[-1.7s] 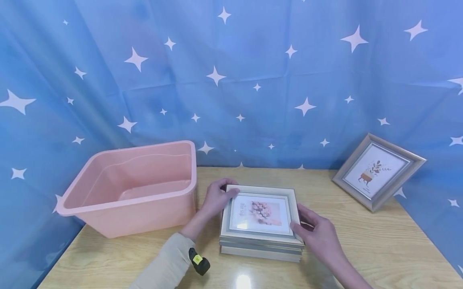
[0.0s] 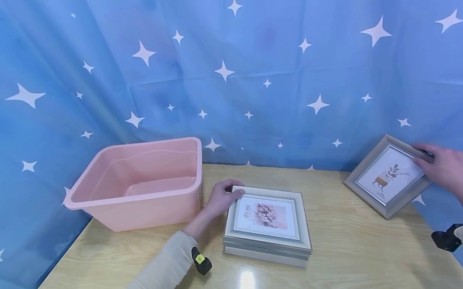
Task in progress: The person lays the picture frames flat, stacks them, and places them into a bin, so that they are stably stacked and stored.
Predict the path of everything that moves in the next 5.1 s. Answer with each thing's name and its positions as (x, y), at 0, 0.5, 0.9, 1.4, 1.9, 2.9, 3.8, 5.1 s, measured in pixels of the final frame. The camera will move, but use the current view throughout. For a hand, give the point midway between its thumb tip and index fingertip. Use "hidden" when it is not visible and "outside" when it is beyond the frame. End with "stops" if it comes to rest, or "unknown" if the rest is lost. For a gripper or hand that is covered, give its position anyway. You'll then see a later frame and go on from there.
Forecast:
gray picture frame with deer print: (389, 176) (388, 180) (383, 179) (367, 171) (329, 181) (297, 197) (300, 192) (287, 190)
left hand: (249, 188) (250, 188) (250, 188) (255, 173) (272, 166) (281, 162) (279, 169) (254, 167)
right hand: (427, 150) (427, 151) (426, 152) (411, 142) (370, 149) (333, 158) (337, 157) (334, 181)

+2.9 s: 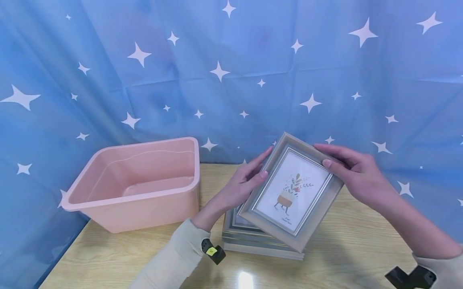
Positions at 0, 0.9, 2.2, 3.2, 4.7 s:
gray picture frame with deer print: (292, 191) (295, 186) (282, 185) (267, 205) (265, 207)
left hand: (276, 159) (275, 165) (250, 165) (247, 176) (246, 179)
right hand: (326, 153) (329, 152) (327, 176) (312, 212) (310, 218)

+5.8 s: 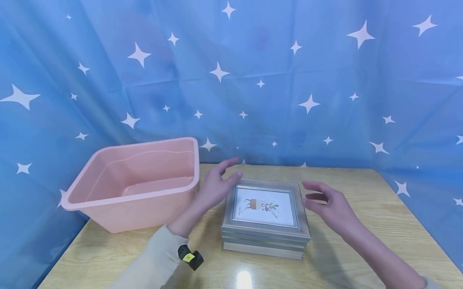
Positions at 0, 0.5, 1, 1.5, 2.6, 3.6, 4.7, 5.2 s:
pink plastic bin: (137, 185) (137, 185) (137, 185) (143, 184) (162, 172) (181, 170) (198, 165) (208, 164)
left hand: (246, 165) (209, 166) (141, 175) (86, 180) (112, 166) (135, 163) (155, 154) (166, 151)
right hand: (307, 192) (290, 170) (258, 165) (204, 167) (214, 150) unknown

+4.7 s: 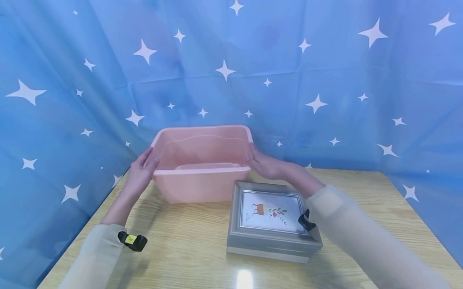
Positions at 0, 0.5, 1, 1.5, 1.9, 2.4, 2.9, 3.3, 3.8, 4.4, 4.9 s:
pink plastic bin: (202, 165) (212, 163) (223, 163) (234, 163) (245, 164) (261, 164) (266, 163) stops
left hand: (159, 152) (170, 149) (181, 148) (192, 149) (201, 149) (216, 149) (220, 148) (222, 167) (243, 205) (250, 205) (252, 206)
right hand: (254, 148) (262, 149) (272, 148) (285, 149) (295, 150) (313, 151) (324, 149) (343, 168) (324, 214) (309, 212) (305, 210)

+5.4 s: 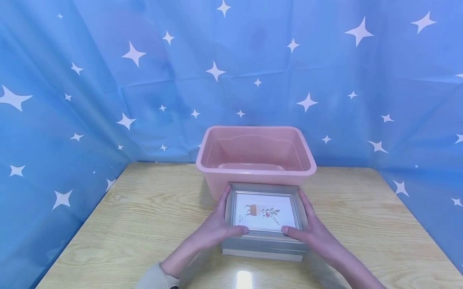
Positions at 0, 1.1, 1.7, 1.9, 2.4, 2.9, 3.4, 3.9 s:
gray picture frame with deer print: (265, 212) (265, 215) (265, 221) (266, 219) (264, 209) (264, 198) (265, 189) (264, 164)
left hand: (243, 205) (242, 211) (240, 215) (238, 213) (231, 204) (227, 193) (225, 187) (226, 159)
right hand: (298, 209) (301, 212) (306, 218) (307, 216) (310, 207) (315, 196) (318, 186) (312, 157)

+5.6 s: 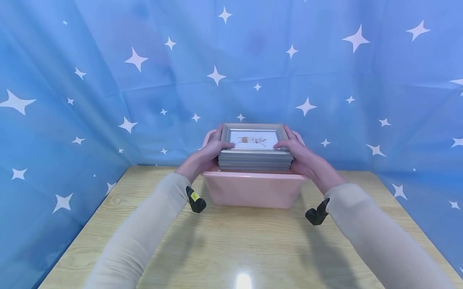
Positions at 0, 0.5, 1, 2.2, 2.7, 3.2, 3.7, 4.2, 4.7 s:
gray picture frame with deer print: (254, 140) (255, 141) (254, 142) (253, 142) (252, 141) (253, 144) (252, 142) (252, 144) (252, 163)

